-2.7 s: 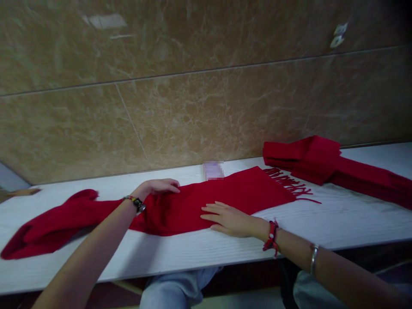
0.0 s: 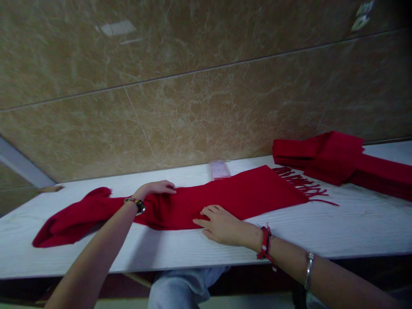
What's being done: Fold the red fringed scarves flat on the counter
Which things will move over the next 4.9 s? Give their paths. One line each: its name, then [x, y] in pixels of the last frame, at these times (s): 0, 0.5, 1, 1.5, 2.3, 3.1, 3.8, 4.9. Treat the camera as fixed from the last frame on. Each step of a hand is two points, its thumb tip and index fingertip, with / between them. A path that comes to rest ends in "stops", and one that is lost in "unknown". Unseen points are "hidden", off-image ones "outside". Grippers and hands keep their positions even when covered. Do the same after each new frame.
red fringed scarf: [178, 209] [177, 208] [178, 208] [179, 208] [183, 206] [183, 202] [183, 200] [187, 218]
left hand: [179, 194]/[176, 195] [169, 197]/[170, 194] [171, 194]/[169, 194] [172, 195]/[174, 190] [176, 208]/[177, 204] [170, 217]/[173, 215] [186, 228]/[193, 225] [197, 204]/[202, 199]
right hand: [203, 232]/[193, 222] [203, 232]/[194, 222] [203, 232]/[194, 222] [191, 238]/[182, 228] [197, 227]/[190, 219] [206, 215]/[203, 213] [210, 228]/[208, 228] [209, 226]/[208, 228]

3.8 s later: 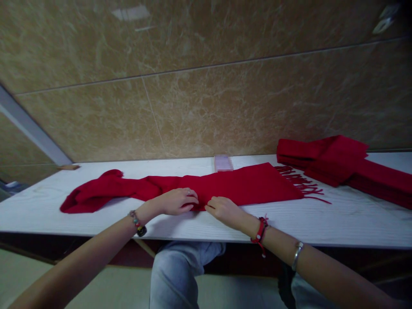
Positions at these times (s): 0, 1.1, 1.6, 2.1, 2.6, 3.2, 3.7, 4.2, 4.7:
red fringed scarf: [189, 185] [190, 201] [190, 198] [188, 194] [186, 193] [187, 196] [192, 182] [231, 181] [239, 188]
left hand: [190, 209]/[196, 207] [200, 190]/[205, 187] [197, 182]/[204, 178] [196, 178]/[198, 175] [202, 176]/[203, 175] [210, 176]/[211, 175] [216, 158]/[217, 157] [260, 148]/[260, 147] [272, 161]/[270, 160]
right hand: [211, 211]/[209, 212] [210, 210]/[208, 211] [211, 208]/[208, 210] [209, 208]/[208, 209] [205, 208]/[206, 209] [209, 209]/[209, 209] [221, 193]/[218, 194] [292, 177]/[284, 178] [301, 192]/[296, 192]

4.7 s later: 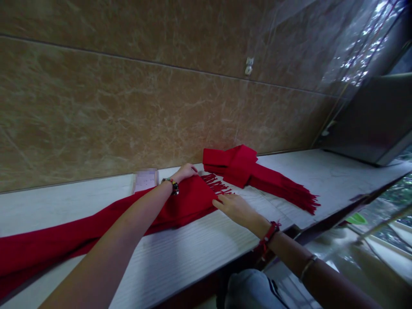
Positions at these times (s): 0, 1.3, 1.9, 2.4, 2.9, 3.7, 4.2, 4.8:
red fringed scarf: [164, 215] [90, 233] [83, 236] [74, 246] [60, 248] [69, 242] [58, 251] [75, 245]
left hand: [199, 175]/[198, 174] [143, 229]/[158, 217] [147, 227]/[154, 224] [100, 222]/[106, 221] [23, 276]/[44, 241] [6, 272]/[42, 227] [83, 219]/[88, 220] [91, 212]/[97, 209]
right hand: [219, 206]/[216, 206] [186, 226]/[179, 221] [184, 221]/[180, 221] [168, 199]/[169, 186] [171, 198]/[171, 186] [173, 197]/[171, 188] [161, 195]/[156, 188] [170, 186]/[167, 184]

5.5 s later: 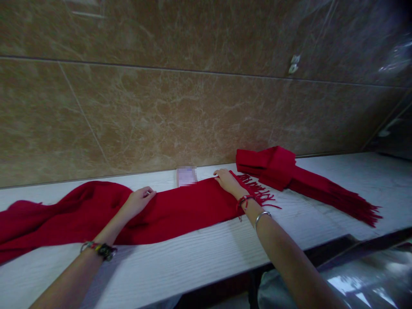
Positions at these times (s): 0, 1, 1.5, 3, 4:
red fringed scarf: [148, 220] [140, 212] [134, 211] [148, 220] [164, 213]
left hand: [156, 192]/[154, 197] [174, 221]/[184, 218] [171, 206]/[176, 201] [86, 239]/[116, 212] [155, 215]/[161, 211]
right hand: [216, 177]/[214, 176] [212, 221]/[207, 221] [210, 197]/[206, 198] [211, 215]/[206, 217] [208, 205]/[205, 205]

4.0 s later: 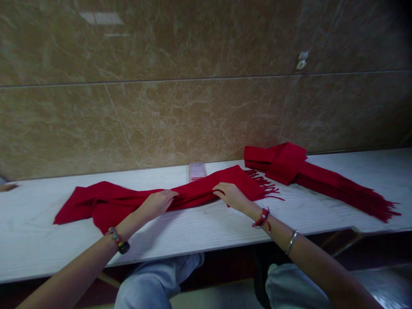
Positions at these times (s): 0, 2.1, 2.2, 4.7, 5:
red fringed scarf: [178, 197] [170, 192] [169, 190] [175, 208] [169, 201]
right hand: [214, 192]/[212, 193] [220, 189]/[216, 189] [219, 189]/[216, 189] [218, 204]/[213, 196] [224, 194]/[220, 186]

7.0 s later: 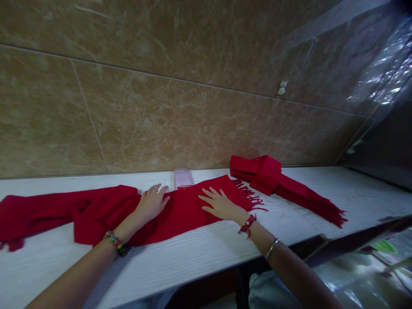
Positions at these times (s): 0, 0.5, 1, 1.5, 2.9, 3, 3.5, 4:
red fringed scarf: [154, 223] [156, 215] [155, 217] [160, 219] [156, 211] [157, 212] [158, 214] [155, 207]
left hand: [169, 198]/[169, 190] [179, 192]/[179, 193] [176, 192]/[174, 193] [182, 188]/[182, 186] [142, 224]/[156, 223] [144, 227]/[157, 225] [142, 240]/[154, 239] [183, 225]/[190, 212]
right hand: [203, 209]/[198, 198] [205, 209]/[200, 199] [206, 229]/[198, 224] [205, 221]/[200, 221] [205, 220]/[204, 220] [205, 222]/[201, 220] [210, 221]/[205, 222] [209, 218]/[204, 217]

